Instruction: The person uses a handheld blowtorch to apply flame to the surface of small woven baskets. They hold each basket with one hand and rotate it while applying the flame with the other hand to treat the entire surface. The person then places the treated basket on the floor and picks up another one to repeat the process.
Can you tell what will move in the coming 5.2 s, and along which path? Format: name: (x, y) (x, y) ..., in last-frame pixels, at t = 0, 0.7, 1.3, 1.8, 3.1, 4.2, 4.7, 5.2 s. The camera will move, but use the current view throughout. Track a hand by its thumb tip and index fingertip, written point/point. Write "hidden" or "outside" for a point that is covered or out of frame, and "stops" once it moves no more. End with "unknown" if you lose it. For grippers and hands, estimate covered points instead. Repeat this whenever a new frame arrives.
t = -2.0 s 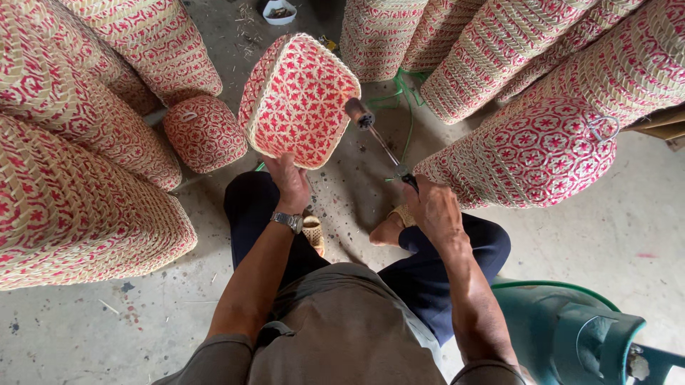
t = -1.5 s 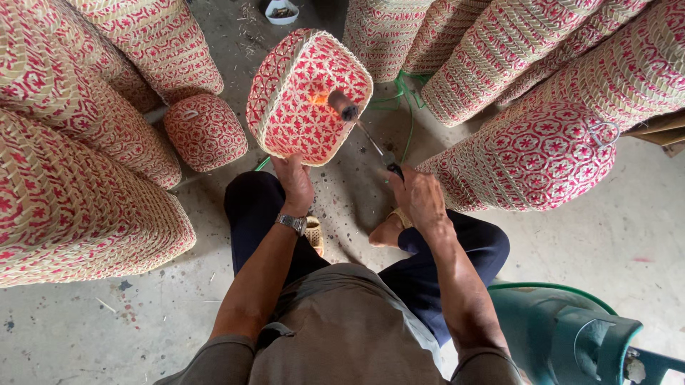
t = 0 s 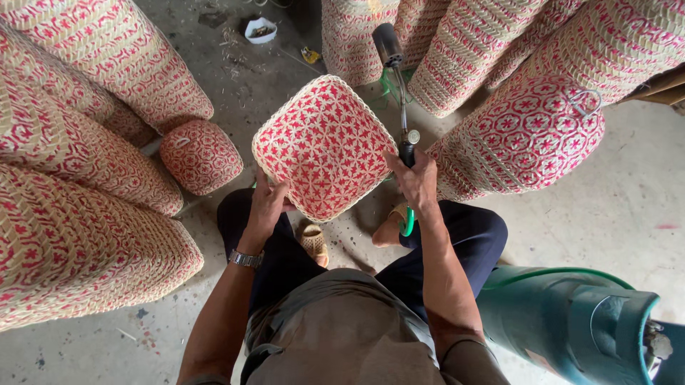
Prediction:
small red-patterned woven basket: (323, 147) (328, 151) (283, 115) (259, 132) (220, 114) (225, 77) (226, 76) (232, 74)
handheld gas blowtorch: (404, 110) (399, 112) (376, 154) (387, 144) (395, 139) (359, 171) (376, 146) (378, 147)
left hand: (288, 179)/(264, 155) (345, 225)/(338, 197) (253, 137)/(257, 140) (195, 133)/(203, 140) (152, 133)/(172, 113) (180, 130)/(200, 106) (168, 116)/(186, 97) (162, 102)/(176, 113)
right hand: (386, 154)/(397, 169) (388, 155)/(399, 166) (403, 184)/(418, 186) (419, 176)/(433, 181) (427, 174)/(442, 184) (387, 196)/(394, 197) (401, 179)/(410, 190) (405, 178)/(410, 189)

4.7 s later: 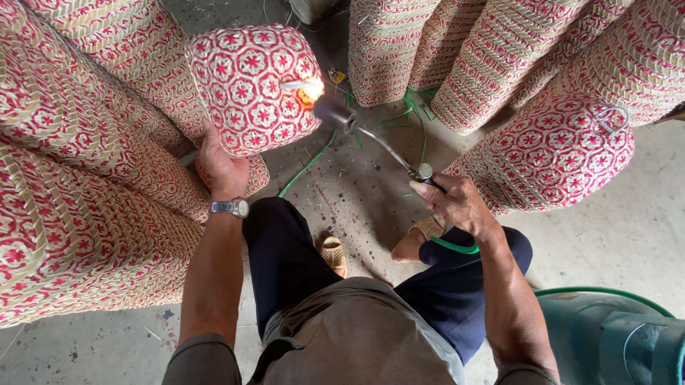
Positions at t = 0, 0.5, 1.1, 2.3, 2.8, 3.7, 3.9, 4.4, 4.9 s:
small red-patterned woven basket: (255, 89) (260, 87) (279, 123) (273, 106) (269, 96) (257, 87) (258, 90) (258, 110) (243, 107)
handheld gas blowtorch: (394, 155) (395, 155) (407, 129) (375, 168) (386, 177) (396, 160) (410, 144) (411, 132) (418, 134)
left hand: (201, 125)/(218, 108) (197, 112)/(209, 122) (225, 125)/(229, 142) (245, 129)/(251, 123) (221, 137)/(235, 123) (186, 120)/(199, 112) (182, 114)/(193, 107) (175, 118)/(185, 109) (188, 146)/(186, 116)
right hand: (417, 187)/(427, 199) (422, 186)/(427, 197) (434, 158)/(445, 177) (405, 209)/(401, 194) (417, 205)/(420, 201) (428, 187)/(436, 202) (436, 177)/(443, 195) (439, 166)/(450, 185) (448, 165)/(456, 185)

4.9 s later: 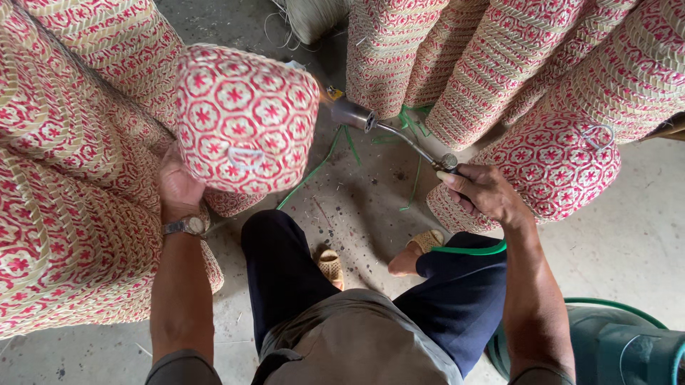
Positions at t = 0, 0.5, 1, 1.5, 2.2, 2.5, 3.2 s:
small red-patterned woven basket: (246, 119) (250, 92) (275, 111) (274, 125) (285, 116) (293, 119) (253, 183)
handheld gas blowtorch: (415, 147) (403, 165) (406, 154) (380, 188) (416, 133) (371, 158) (383, 134)
left hand: (191, 155)/(190, 126) (205, 139)/(213, 122) (218, 140)/(229, 131) (235, 144)/(240, 137) (232, 139)/(242, 129) (255, 137)/(262, 128) (224, 214)/(226, 205)
right hand: (444, 176)/(451, 196) (426, 201)/(435, 217) (428, 184)/(433, 199) (408, 211)/(409, 210) (436, 162)/(441, 176) (407, 179)/(418, 185) (402, 162)/(413, 181)

